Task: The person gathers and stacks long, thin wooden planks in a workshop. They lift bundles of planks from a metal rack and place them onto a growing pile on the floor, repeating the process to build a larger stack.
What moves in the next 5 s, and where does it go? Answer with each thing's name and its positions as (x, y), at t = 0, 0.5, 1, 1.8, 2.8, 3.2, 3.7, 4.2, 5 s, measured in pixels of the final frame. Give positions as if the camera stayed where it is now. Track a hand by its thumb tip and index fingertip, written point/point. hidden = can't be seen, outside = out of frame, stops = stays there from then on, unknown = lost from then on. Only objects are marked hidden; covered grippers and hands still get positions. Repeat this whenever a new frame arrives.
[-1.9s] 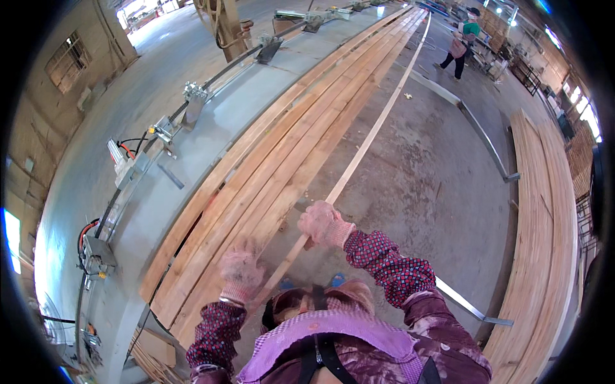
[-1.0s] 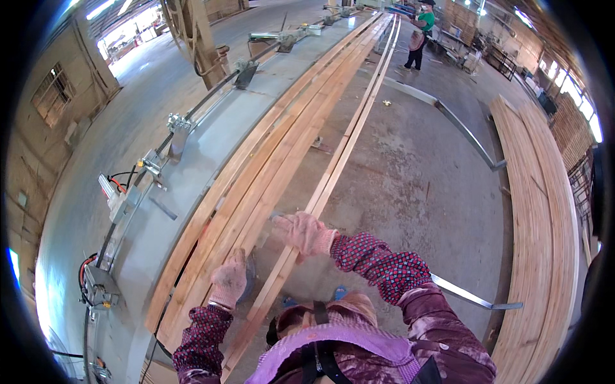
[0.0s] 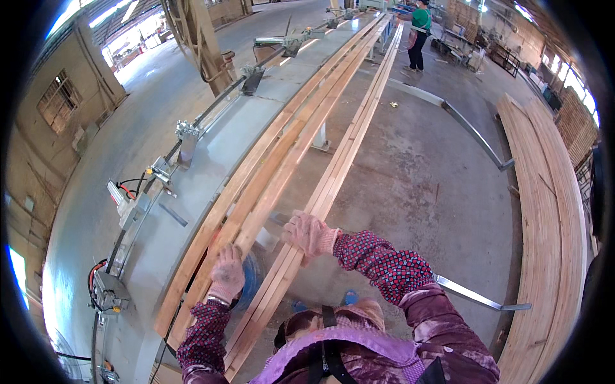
bundle of long thin wooden planks: (321, 200) (325, 190) (318, 188) (329, 182) (307, 198) (279, 259) (284, 246) (271, 251) (274, 263)
left hand: (240, 269)/(233, 247) (248, 258)/(243, 241) (256, 268)/(260, 260) (263, 272)/(266, 261) (287, 288)/(265, 259) (293, 276)/(271, 251) (301, 275)/(275, 250) (256, 267)/(229, 253) (247, 272)/(237, 278)
right hand: (305, 261)/(286, 236) (305, 261)/(284, 235) (296, 255)/(272, 229) (303, 255)/(281, 229) (302, 262)/(274, 233) (309, 259)/(272, 228) (305, 267)/(269, 239) stops

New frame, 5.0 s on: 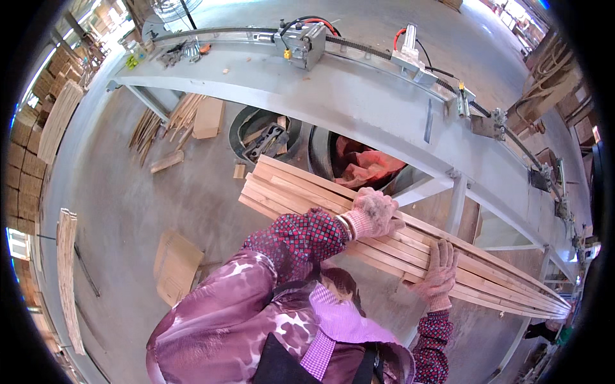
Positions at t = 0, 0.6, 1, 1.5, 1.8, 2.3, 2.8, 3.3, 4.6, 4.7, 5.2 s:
bundle of long thin wooden planks: (408, 250) (411, 250) (412, 249) (412, 250) (411, 252) (461, 275) (477, 280) (481, 278) (475, 272) stops
left hand: (401, 225)/(386, 209) (400, 220)/(386, 207) (399, 220)/(386, 207) (401, 225)/(387, 211) (400, 223)/(389, 213) (393, 223)/(384, 211) (385, 210)/(379, 197) (385, 210)/(378, 195) (388, 213)/(381, 196) stops

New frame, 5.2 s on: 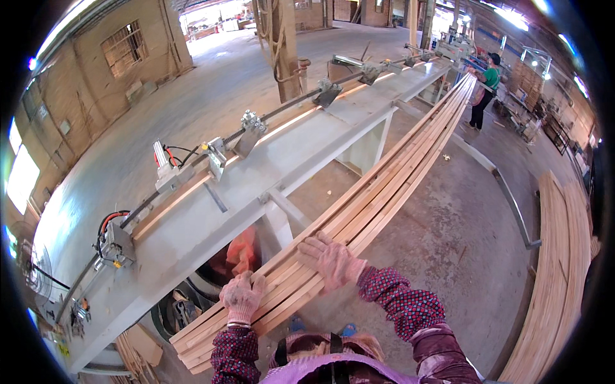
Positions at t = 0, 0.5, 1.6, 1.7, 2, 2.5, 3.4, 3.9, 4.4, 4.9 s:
bundle of long thin wooden planks: (354, 219) (321, 245) (362, 213) (362, 211) (368, 208) (367, 206) (356, 214) stops
left hand: (262, 280)/(249, 276) (263, 279)/(250, 273) (236, 286)/(230, 284) (237, 286)/(229, 282) (238, 285)/(228, 280) stops

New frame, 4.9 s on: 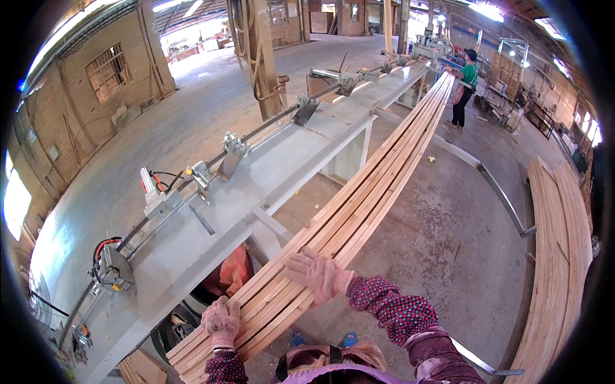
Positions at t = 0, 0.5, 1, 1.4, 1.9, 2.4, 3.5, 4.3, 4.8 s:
bundle of long thin wooden planks: (343, 224) (342, 223) (341, 225) (342, 225) (337, 229) (334, 233) (285, 279) (329, 236) (344, 219)

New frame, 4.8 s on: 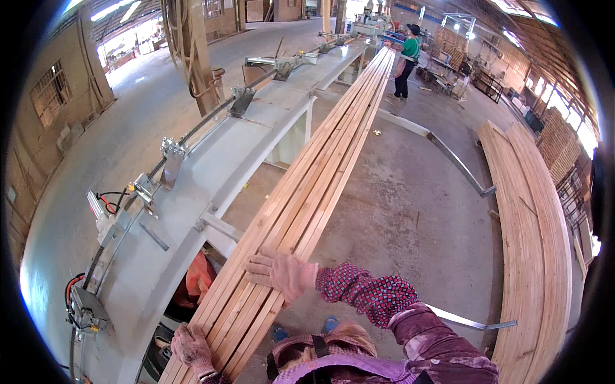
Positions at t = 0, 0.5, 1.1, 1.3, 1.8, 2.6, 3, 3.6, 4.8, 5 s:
bundle of long thin wooden planks: (300, 206) (297, 207) (296, 212) (297, 210) (301, 210) (294, 215) (295, 215) (285, 223) (259, 283) (256, 287)
left hand: (195, 325)/(185, 325) (194, 324)/(184, 325) (194, 323)/(185, 324) (194, 323)/(185, 324) (195, 321)/(187, 322) (195, 324)/(187, 324) (197, 324)/(188, 324) (197, 325)/(187, 324) (168, 308)/(145, 297) (175, 312)/(159, 303)

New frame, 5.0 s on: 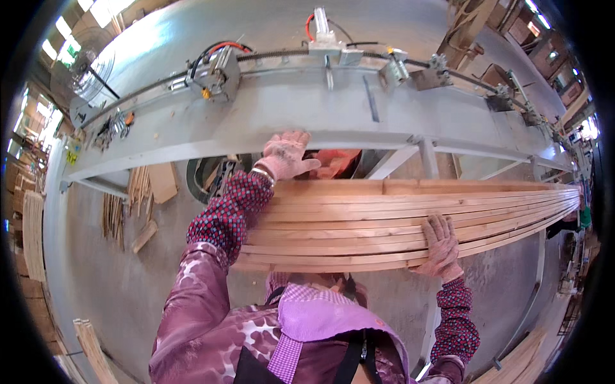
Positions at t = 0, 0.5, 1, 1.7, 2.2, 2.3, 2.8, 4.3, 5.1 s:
bundle of long thin wooden planks: (399, 226) (376, 225) (366, 230) (431, 225) (433, 253) (428, 268) (337, 335) (428, 315) outside
left hand: (317, 165)/(307, 142) (307, 191)/(299, 186) (312, 200)/(296, 186) (292, 174)/(296, 197) (296, 207)/(302, 232) (301, 227)/(306, 251) (313, 297)/(322, 313) (321, 283)/(325, 303) (340, 353)/(357, 352)
right hand: (412, 264)/(424, 223) (411, 264)/(428, 221) (396, 262)/(432, 244) (299, 252)/(312, 256) (298, 291)/(305, 286) (301, 311)/(307, 305) (313, 364)/(315, 352) (307, 353)/(311, 346) outside/(310, 379)

